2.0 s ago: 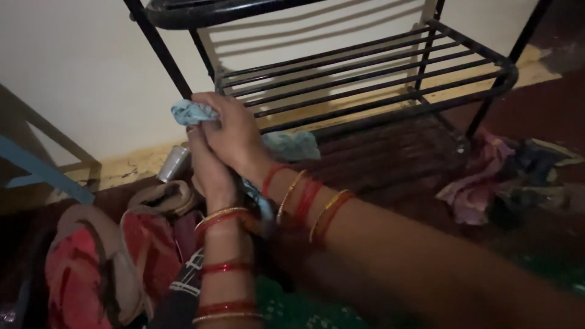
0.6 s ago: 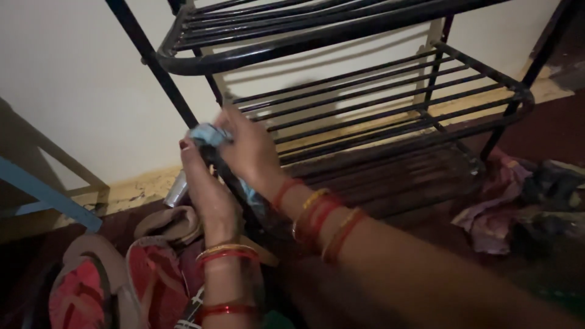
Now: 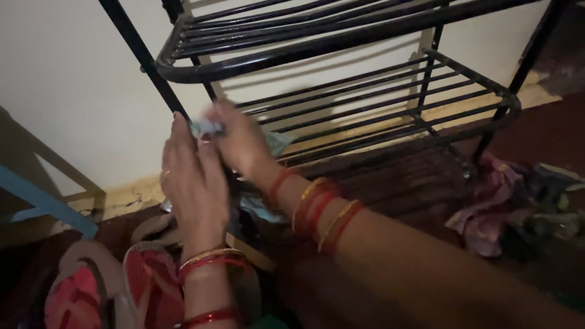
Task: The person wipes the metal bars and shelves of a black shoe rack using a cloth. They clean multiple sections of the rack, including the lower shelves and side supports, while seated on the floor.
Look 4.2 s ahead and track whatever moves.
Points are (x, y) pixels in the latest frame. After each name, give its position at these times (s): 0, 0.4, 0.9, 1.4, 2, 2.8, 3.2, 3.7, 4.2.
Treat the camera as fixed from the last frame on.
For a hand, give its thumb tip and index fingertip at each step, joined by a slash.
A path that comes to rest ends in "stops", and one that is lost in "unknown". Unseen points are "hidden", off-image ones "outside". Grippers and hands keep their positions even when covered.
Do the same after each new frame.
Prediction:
light blue patterned cloth: (210, 130) (216, 146) (214, 153) (211, 156) (203, 159) (192, 136) (180, 113) (196, 134) (188, 130)
left hand: (203, 138)/(175, 116) (206, 161)/(172, 122) (212, 166)/(167, 122) (211, 165)/(188, 140) (201, 164)/(165, 133) (178, 155)/(164, 130) (184, 143)/(150, 109) (191, 155)/(157, 118) (179, 145)/(169, 130)
right hand: (213, 133)/(205, 122) (214, 148)/(209, 131) (202, 146)/(207, 138) (205, 152)/(204, 140) (201, 150)/(199, 140) (194, 132)/(188, 120) (186, 113)/(176, 101) (197, 140)/(184, 128) (191, 126)/(176, 112)

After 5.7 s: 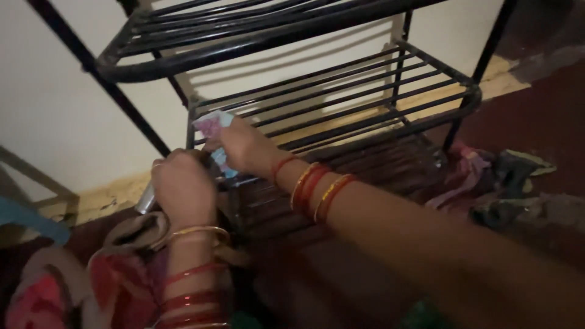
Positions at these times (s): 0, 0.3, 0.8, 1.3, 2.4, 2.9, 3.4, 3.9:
light blue patterned cloth: (216, 133) (242, 136) (271, 119) (330, 101) (264, 79) (374, 51) (253, 98) (354, 35)
left hand: (197, 159)/(202, 155) (232, 145)/(228, 144) (239, 127)/(240, 123) (311, 101)/(309, 107) (240, 82)/(251, 55) (356, 47)/(367, 12) (229, 92)/(228, 51) (323, 47)/(330, 1)
right hand: (231, 159)/(205, 147) (266, 146)/(240, 142) (264, 132)/(246, 123) (331, 102)/(323, 94) (275, 63)/(251, 50) (391, 35)/outside (266, 89)/(242, 54) (370, 27)/(362, 3)

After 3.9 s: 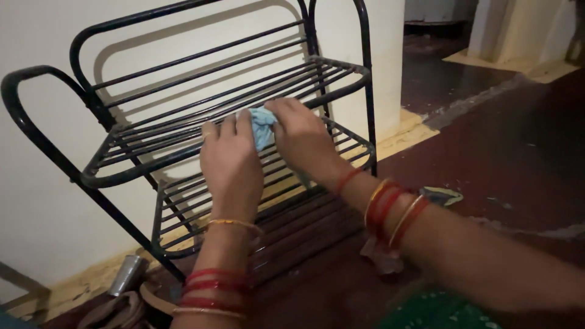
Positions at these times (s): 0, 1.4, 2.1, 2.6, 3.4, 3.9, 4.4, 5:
light blue patterned cloth: (262, 127) (86, 180) (82, 186) (56, 146) (92, 159) (113, 145) (129, 93) (231, 51)
left hand: (240, 138)/(239, 108) (80, 192)/(51, 161) (57, 192)/(44, 171) (25, 142)/outside (40, 102)/(36, 110) (71, 92)/(59, 94) (82, 47)/(81, 44) (210, 4)/(208, 0)
right hand: (274, 120)/(264, 106) (97, 175)/(66, 175) (110, 185)/(77, 180) (79, 142)/(47, 131) (72, 106)/(49, 93) (109, 96)/(90, 89) (106, 55)/(95, 50) (237, 13)/outside

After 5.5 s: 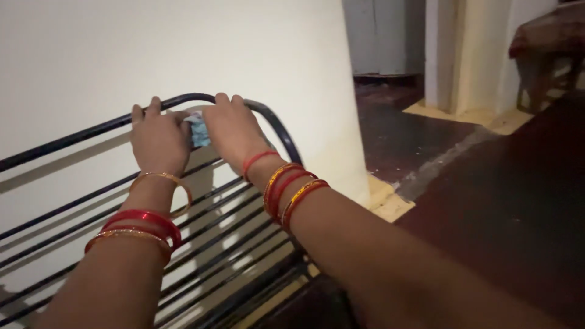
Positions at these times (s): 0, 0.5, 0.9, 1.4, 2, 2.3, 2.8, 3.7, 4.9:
light blue patterned cloth: (198, 131) (228, 134) (254, 136) (252, 203) (146, 234) (196, 274) (137, 259) (220, 244) (137, 328)
left hand: (181, 121)/(183, 111) (211, 119)/(206, 111) (245, 136)/(244, 120) (239, 196)/(248, 186) (128, 234)/(132, 220) (147, 276)/(146, 263) (152, 268)/(144, 258) (182, 284)/(146, 247) (82, 323)/(83, 317)
right hand: (218, 125)/(211, 121) (217, 124)/(210, 114) (269, 133)/(260, 122) (272, 194)/(262, 180) (164, 210)/(156, 199) (159, 278)/(152, 264) (155, 268)/(166, 252) (204, 217)/(217, 208) (121, 313)/(114, 298)

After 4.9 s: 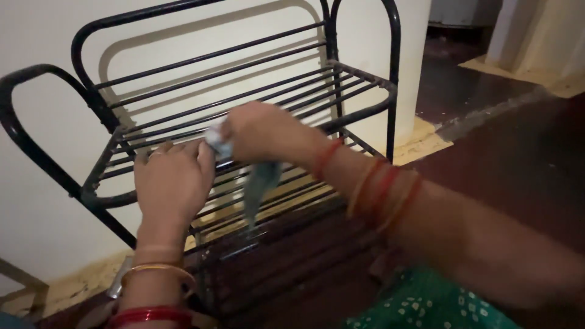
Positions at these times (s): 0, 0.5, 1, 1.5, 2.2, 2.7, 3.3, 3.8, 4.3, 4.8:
light blue patterned cloth: (242, 166) (250, 137) (281, 128) (265, 160) (228, 236) (230, 212) (233, 221) (294, 202) (315, 190) (383, 140)
left hand: (206, 151)/(198, 153) (184, 151)/(175, 141) (221, 162)/(191, 134) (231, 179)/(189, 140) (227, 236)/(216, 200) (224, 226)/(213, 213) (226, 226)/(213, 211) (265, 209)/(246, 192) (299, 188)/(285, 174) (329, 182)/(311, 166)
right hand: (236, 150)/(225, 142) (193, 159)/(195, 151) (217, 170)/(208, 143) (224, 174)/(217, 157) (225, 228)/(217, 219) (240, 228)/(235, 220) (250, 250)/(236, 235) (312, 216)/(301, 198) (330, 211)/(313, 192) (388, 160)/(400, 131)

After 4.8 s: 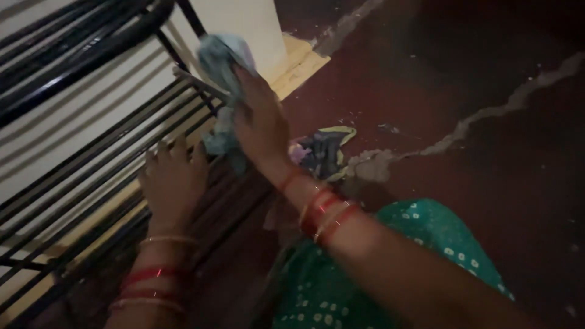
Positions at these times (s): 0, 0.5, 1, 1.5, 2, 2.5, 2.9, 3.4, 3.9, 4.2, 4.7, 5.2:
light blue patterned cloth: (225, 82) (213, 60) (226, 48) (231, 72) (245, 111) (211, 108) (162, 167) (109, 231) (79, 243) (28, 296) (1, 312) outside
left hand: (199, 149)/(175, 137) (223, 90)/(204, 64) (234, 54)/(235, 16) (243, 115)/(240, 74) (234, 142)/(237, 113) (196, 164)/(188, 133) (153, 209)/(145, 175) (109, 253)/(87, 221) (92, 275)/(68, 243) (36, 318)/(8, 295) outside outside
right hand: (243, 104)/(238, 65) (229, 83)/(218, 50) (221, 62)/(225, 44) (244, 113)/(238, 81) (245, 129)/(245, 109) (213, 131)/(216, 98) (160, 213)/(146, 183) (115, 261)/(98, 221) (99, 271)/(81, 251) (66, 318)/(18, 301) (28, 317)/outside outside

